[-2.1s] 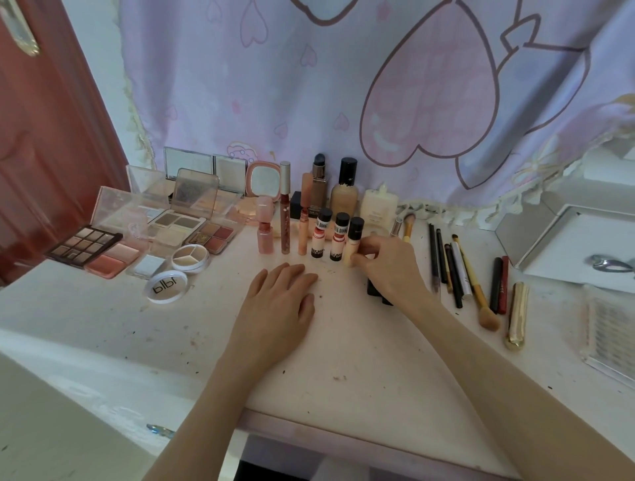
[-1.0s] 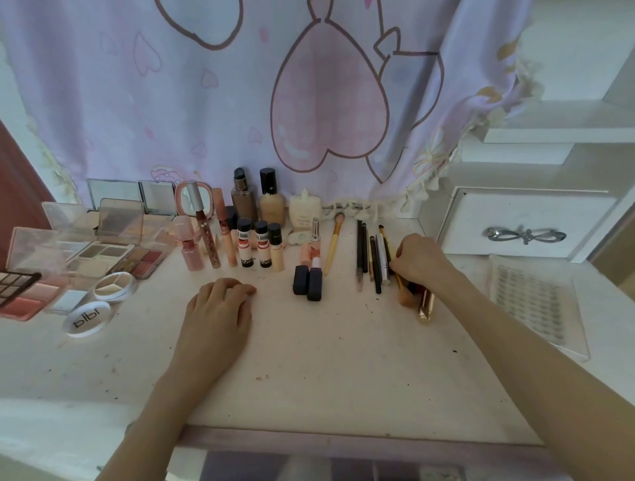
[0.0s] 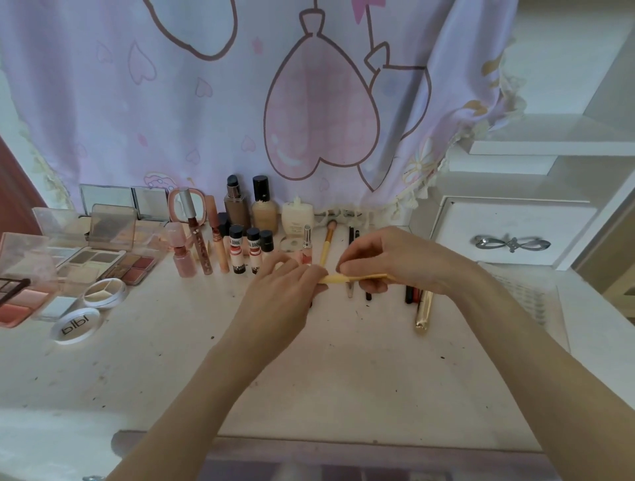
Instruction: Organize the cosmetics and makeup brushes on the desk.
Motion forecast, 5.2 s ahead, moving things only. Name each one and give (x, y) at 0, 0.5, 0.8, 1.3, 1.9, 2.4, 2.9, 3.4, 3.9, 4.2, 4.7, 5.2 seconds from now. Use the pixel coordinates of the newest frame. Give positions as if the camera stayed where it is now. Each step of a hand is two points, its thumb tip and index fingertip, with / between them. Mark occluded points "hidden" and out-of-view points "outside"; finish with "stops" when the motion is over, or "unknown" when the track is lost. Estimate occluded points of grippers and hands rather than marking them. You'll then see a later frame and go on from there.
large yellow powder brush: (335, 279) (336, 234) (339, 236) (304, 235) (286, 240) (277, 242) (266, 241) (280, 241) (314, 254) (293, 257) (303, 263) (316, 267)
small black brush with gold ferrule: (378, 251) (379, 249) (386, 258) (366, 241) (360, 248) (353, 220) (334, 219) (369, 216) (358, 239) (367, 228) (366, 245) (347, 239)
thin yellow makeup brush: (361, 267) (361, 267) (361, 267) (361, 267) (370, 273) (363, 251) (356, 226) (348, 199) (337, 220) (340, 217) (338, 270) (332, 252)
medium yellow brush with brown bristles: (326, 244) (326, 244) (326, 244) (326, 244) (326, 244) (326, 244) (324, 251) (346, 235) (327, 258) (304, 249) (313, 255) (324, 255)
left hand: (321, 289)/(321, 281) (332, 255)/(333, 253) (342, 247)/(335, 258) (314, 247)/(322, 256) (297, 249)/(305, 263) (289, 251)/(298, 267) (280, 248)/(289, 263) (297, 249)/(305, 256) (321, 266)/(340, 273) (310, 265)/(324, 274) (322, 269)/(328, 290) (336, 280)/(346, 292)
right hand: (337, 270)/(337, 280) (384, 244)/(382, 253) (380, 248)/(384, 250) (363, 249)/(361, 248) (366, 256)/(368, 255) (343, 227)/(350, 229) (326, 239)/(332, 236) (341, 220)/(352, 223) (324, 236)/(326, 248) (350, 221)/(342, 238) (338, 261)/(329, 250) (327, 239)/(322, 256)

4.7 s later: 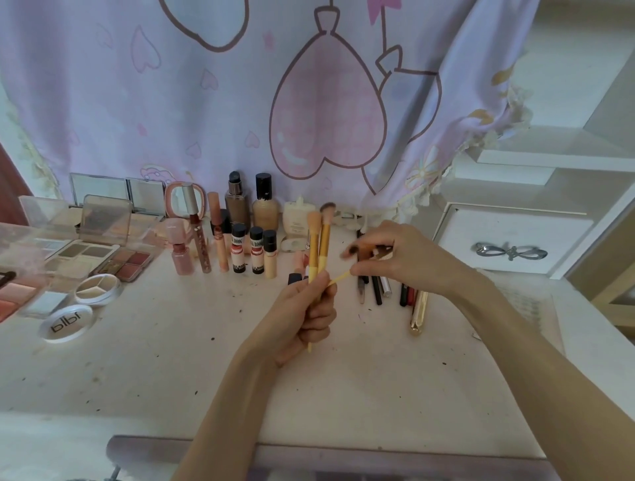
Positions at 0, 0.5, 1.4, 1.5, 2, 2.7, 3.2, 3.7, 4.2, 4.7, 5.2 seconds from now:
large yellow powder brush: (313, 266) (325, 270) (229, 301) (215, 303) (214, 322) (205, 326) (197, 328) stops
small black brush with gold ferrule: (375, 250) (357, 243) (220, 276) (204, 282) (195, 289) (200, 308) (197, 309) stops
thin yellow makeup brush: (347, 275) (342, 256) (220, 279) (207, 286) (204, 299) (207, 312) (198, 315) (190, 313) (182, 311) stops
medium yellow brush with brown bristles: (322, 258) (334, 258) (225, 294) (207, 296) (205, 305) (198, 319) (193, 320) stops
long black eyebrow pencil: (360, 280) (360, 280) (360, 280) (360, 280) (360, 280) (360, 280) (360, 280) (360, 280) (360, 280) (363, 261) (373, 257)
clear pencil cap: (361, 296) (361, 296) (361, 296) (361, 296) (361, 296) (361, 296) (361, 296) (361, 296) (361, 296) (366, 288) (387, 288)
left hand: (329, 272)/(335, 294) (344, 284)/(352, 297) (141, 320)/(160, 317) (116, 329)/(135, 317) (155, 352)/(173, 332) (169, 347)/(183, 312) (177, 359)/(192, 316) (189, 347)/(199, 316) (353, 337)/(361, 308) (365, 319)/(357, 283) (369, 319)/(360, 282)
right hand: (345, 264)/(336, 253) (336, 242)/(331, 259) (191, 271)/(202, 295) (176, 282)/(186, 303) (169, 295)/(186, 310) (187, 293)/(178, 293) (192, 293)/(176, 300) (209, 284)/(197, 289) (363, 270)/(357, 277) (365, 265)/(371, 266) (369, 262)/(383, 262)

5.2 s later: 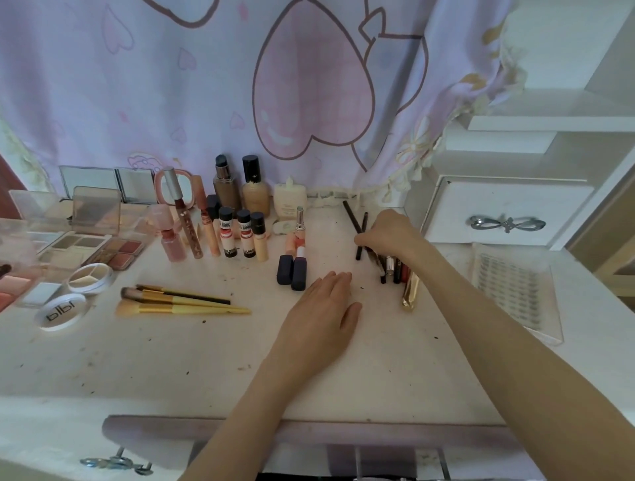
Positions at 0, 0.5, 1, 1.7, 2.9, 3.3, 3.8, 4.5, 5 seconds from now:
long black eyebrow pencil: (362, 235) (401, 245) (427, 309) (379, 299) (574, 314) (477, 322) (458, 318) stops
clear pencil cap: (379, 266) (341, 282) (352, 290) (343, 280) (456, 294) hidden hidden (433, 296) (433, 296)
clear false eyelash case: (514, 291) (514, 291) (514, 291) (514, 291) (542, 287) (549, 288) (549, 288) (543, 291) (546, 297)
left hand: (360, 297)/(351, 261) (356, 290)/(354, 271) (345, 285)/(353, 283) (345, 267)/(356, 275) (468, 292)/(456, 276) (443, 281)/(434, 280) (427, 289)/(438, 295) (539, 316)/(521, 289) (575, 341)/(534, 284)
right hand: (361, 241)/(373, 239) (367, 252)/(364, 263) (360, 296)/(365, 297) (346, 281)/(342, 301) (510, 278)/(501, 280) (451, 273)/(449, 287) (447, 273)/(436, 271) (613, 280)/(596, 266) outside/(623, 287)

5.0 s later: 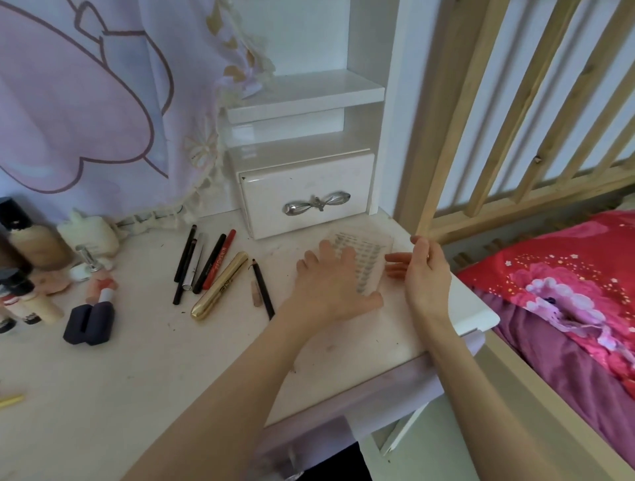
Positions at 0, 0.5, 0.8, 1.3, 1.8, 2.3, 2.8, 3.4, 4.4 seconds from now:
clear false eyelash case: (355, 262) (344, 259) (338, 259) (323, 267) (334, 268) (337, 266) (339, 268) (352, 265) (352, 265)
gold mascara tube: (219, 286) (219, 286) (219, 286) hidden hidden hidden hidden (206, 273) (154, 264)
left hand: (381, 293)/(351, 251) (361, 280)/(342, 248) (348, 280)/(343, 245) (346, 248)/(346, 231) (327, 186)/(330, 183) (311, 199)/(317, 169) (310, 218)/(319, 185) (206, 271)/(213, 256) (134, 245)/(151, 262)
right hand: (424, 239)/(406, 235) (374, 261)/(375, 236) (361, 270)/(374, 238) (362, 275)/(373, 243) (348, 282)/(344, 266) (352, 285)/(349, 271) (353, 288)/(350, 272) (263, 288)/(263, 276) (188, 244)/(178, 285)

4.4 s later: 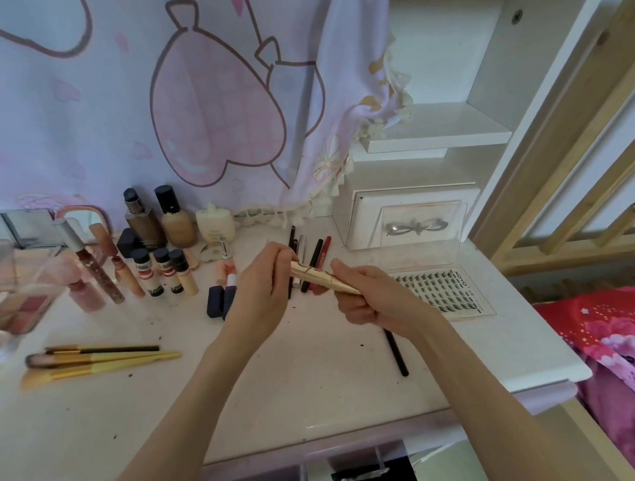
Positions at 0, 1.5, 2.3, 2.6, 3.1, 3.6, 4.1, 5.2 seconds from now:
gold mascara tube: (324, 279) (293, 294) (278, 289) (271, 288) (254, 294) (257, 293) (251, 291) (251, 292)
slim silver mascara tube: (301, 250) (301, 250) (301, 250) (301, 250) (301, 250) (301, 250) (301, 250) (326, 261)
left hand: (284, 251)/(294, 267) (292, 303)/(285, 334) (273, 302)/(281, 328) (267, 306)/(272, 317) (266, 313)/(247, 326) (264, 313)/(253, 328) (278, 319)/(259, 329) (311, 336)/(324, 313)
right hand: (329, 258)/(315, 291) (289, 263)/(307, 272) (275, 258)/(277, 268) (273, 251)/(273, 252) (254, 257)/(253, 256) (256, 262)/(260, 260) (303, 236)/(302, 242) (316, 252)/(318, 263)

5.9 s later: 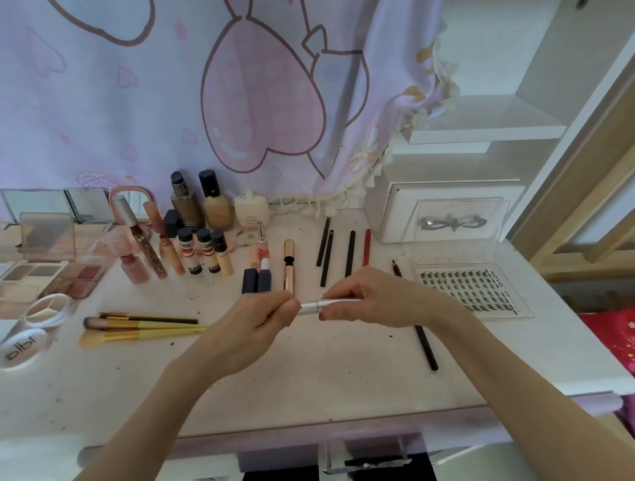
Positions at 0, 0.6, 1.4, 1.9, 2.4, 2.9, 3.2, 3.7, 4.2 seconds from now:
slim silver mascara tube: (316, 305) (323, 294) (308, 293) (311, 271) (300, 274) stops
red makeup pencil: (367, 248) (367, 248) (367, 248) (367, 248) (367, 248) (361, 257) (357, 257) (352, 250) (319, 329)
left hand: (302, 301)/(296, 326) (291, 291)/(292, 312) (293, 248)/(289, 245) (300, 328)/(290, 285) (297, 351)/(281, 300) (296, 344)/(280, 298) (296, 344)/(280, 299) (297, 346)/(279, 300) (300, 313)/(307, 300)
right hand: (318, 312)/(318, 320) (328, 298)/(323, 291) (315, 315)/(312, 308) (309, 283)/(317, 291) (302, 278)/(308, 281) (354, 250)/(358, 256) (361, 254)/(365, 257) (353, 248)/(357, 256) (337, 311)/(326, 333)

